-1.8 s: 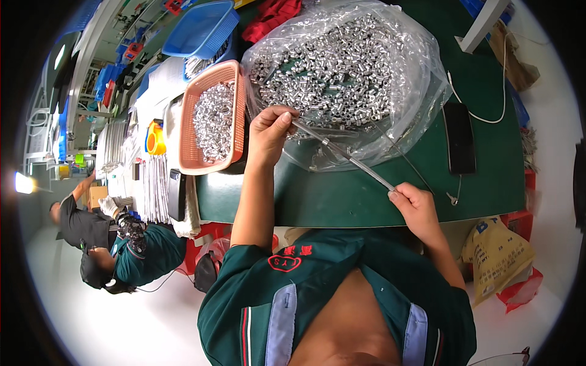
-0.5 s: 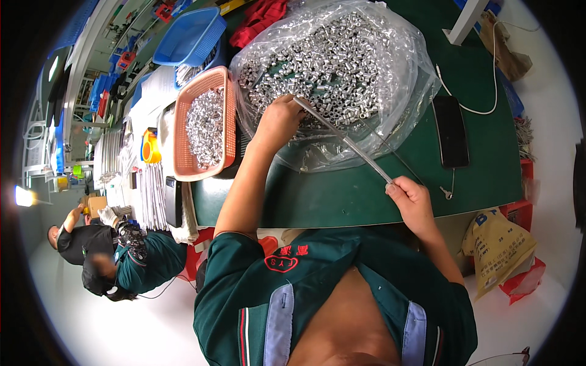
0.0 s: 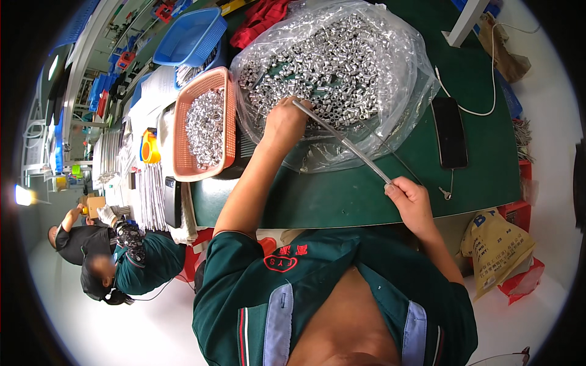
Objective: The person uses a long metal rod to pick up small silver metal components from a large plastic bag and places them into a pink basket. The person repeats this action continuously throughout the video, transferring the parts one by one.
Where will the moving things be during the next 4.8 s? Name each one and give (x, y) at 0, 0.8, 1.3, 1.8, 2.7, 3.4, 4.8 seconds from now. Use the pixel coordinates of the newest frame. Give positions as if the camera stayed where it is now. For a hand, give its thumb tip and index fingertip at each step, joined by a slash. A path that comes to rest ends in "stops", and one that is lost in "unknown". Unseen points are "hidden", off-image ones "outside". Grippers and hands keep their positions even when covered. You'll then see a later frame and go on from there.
long metal rod: (345, 141) (346, 140) (343, 142) (340, 142) (356, 128) (352, 133) (350, 136)
left hand: (302, 113)/(306, 108) (285, 99)/(287, 94) (284, 107)/(280, 103) (277, 105)/(277, 106) (300, 111)/(298, 105) (308, 113)/(306, 103) (308, 122)/(306, 107)

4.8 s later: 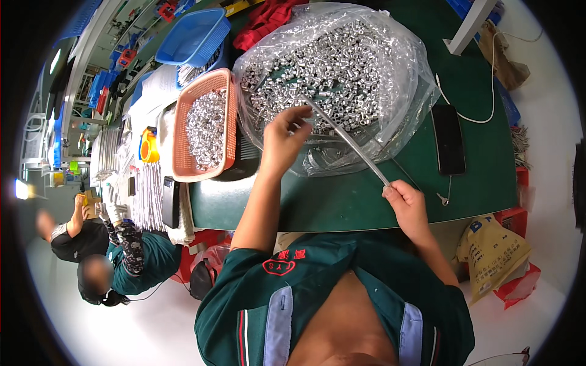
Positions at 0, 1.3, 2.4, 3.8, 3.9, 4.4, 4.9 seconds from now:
left hand: (309, 126)/(307, 111) (310, 115)/(309, 109) (283, 98)/(291, 91) (302, 117)/(302, 109) (304, 116)/(303, 108) (286, 104)/(294, 100) (298, 115)/(296, 107)

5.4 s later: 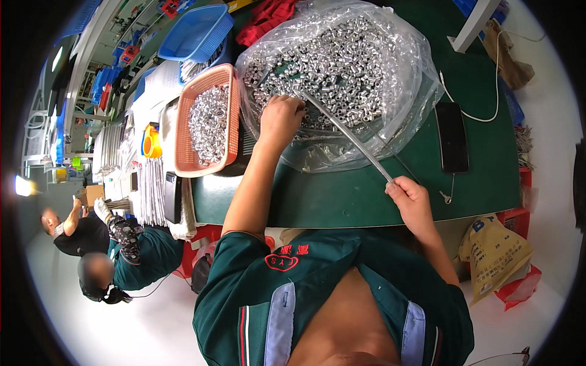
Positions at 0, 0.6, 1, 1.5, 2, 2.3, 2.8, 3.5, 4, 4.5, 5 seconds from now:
left hand: (302, 112)/(300, 106) (310, 118)/(314, 111) (296, 104)/(299, 100) (288, 103)/(294, 99) (313, 113)/(310, 104) (306, 114)/(305, 107) (283, 96)/(286, 93) (297, 109)/(295, 98) (304, 108)/(300, 104) (299, 103)/(297, 94) (290, 97)/(292, 97)

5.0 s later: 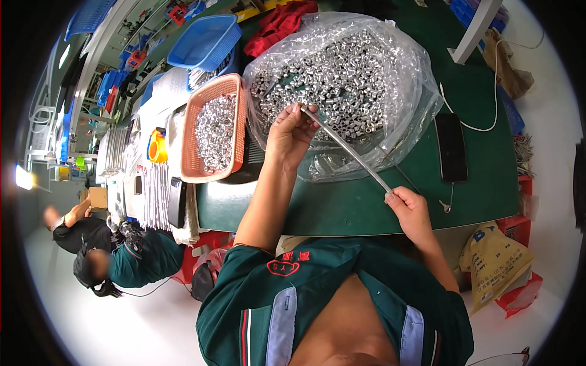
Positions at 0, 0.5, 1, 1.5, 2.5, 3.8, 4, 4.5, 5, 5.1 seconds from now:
left hand: (296, 108)/(298, 108) (305, 111)/(325, 117) (294, 122)/(290, 118) (299, 122)/(298, 118) (282, 108)/(286, 105) (295, 119)/(293, 113) (292, 117)/(288, 112) (285, 126)/(285, 122) (286, 125)/(281, 119) (290, 121)/(286, 114)

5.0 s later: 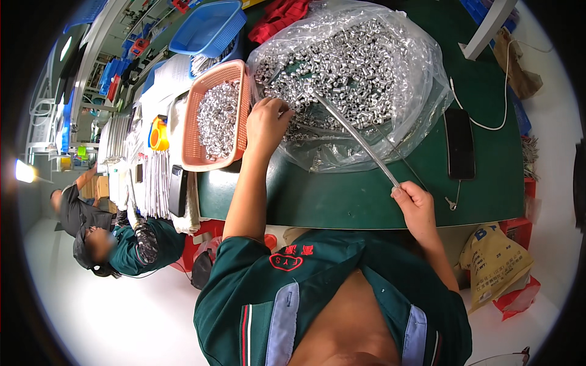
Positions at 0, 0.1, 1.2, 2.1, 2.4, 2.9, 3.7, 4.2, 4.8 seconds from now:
left hand: (290, 113)/(285, 107) (295, 110)/(290, 103) (296, 104)/(293, 99) (301, 100)/(304, 98) (305, 100)/(305, 104) (315, 111)/(316, 106) (310, 103)/(306, 96) (297, 93)/(296, 89) (320, 106)/(317, 92)

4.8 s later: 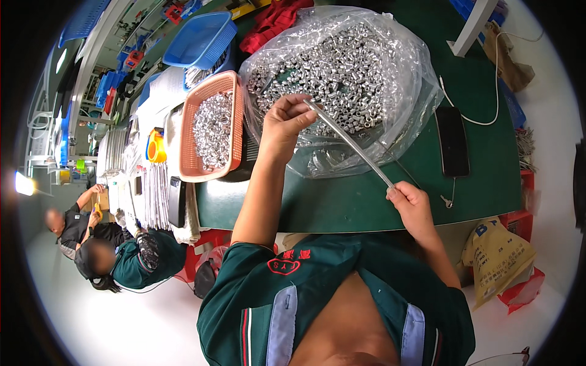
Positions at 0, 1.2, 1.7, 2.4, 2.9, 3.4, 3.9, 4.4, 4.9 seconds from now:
long metal rod: (353, 145) (334, 114) (367, 124) (354, 134) (342, 145) (337, 155) (323, 156) stops
small silver metal component: hidden hidden hidden (295, 105) (288, 109) (281, 115) (274, 121) (273, 119) hidden
left hand: (311, 112)/(308, 99) (236, 102)/(249, 104) (302, 103)/(302, 93) (295, 109)/(297, 99) (286, 113)/(292, 105) (283, 122)/(282, 126) (273, 129)/(279, 119) (270, 123)/(280, 117) (264, 115)/(273, 117)
right hand: (390, 191)/(390, 198) (380, 182)/(379, 186) (396, 181)/(397, 185) (392, 184)/(393, 188) (388, 184)/(391, 188) (385, 190)/(388, 193) (376, 196)/(377, 210) (374, 191)/(378, 195) (374, 193)/(380, 197)

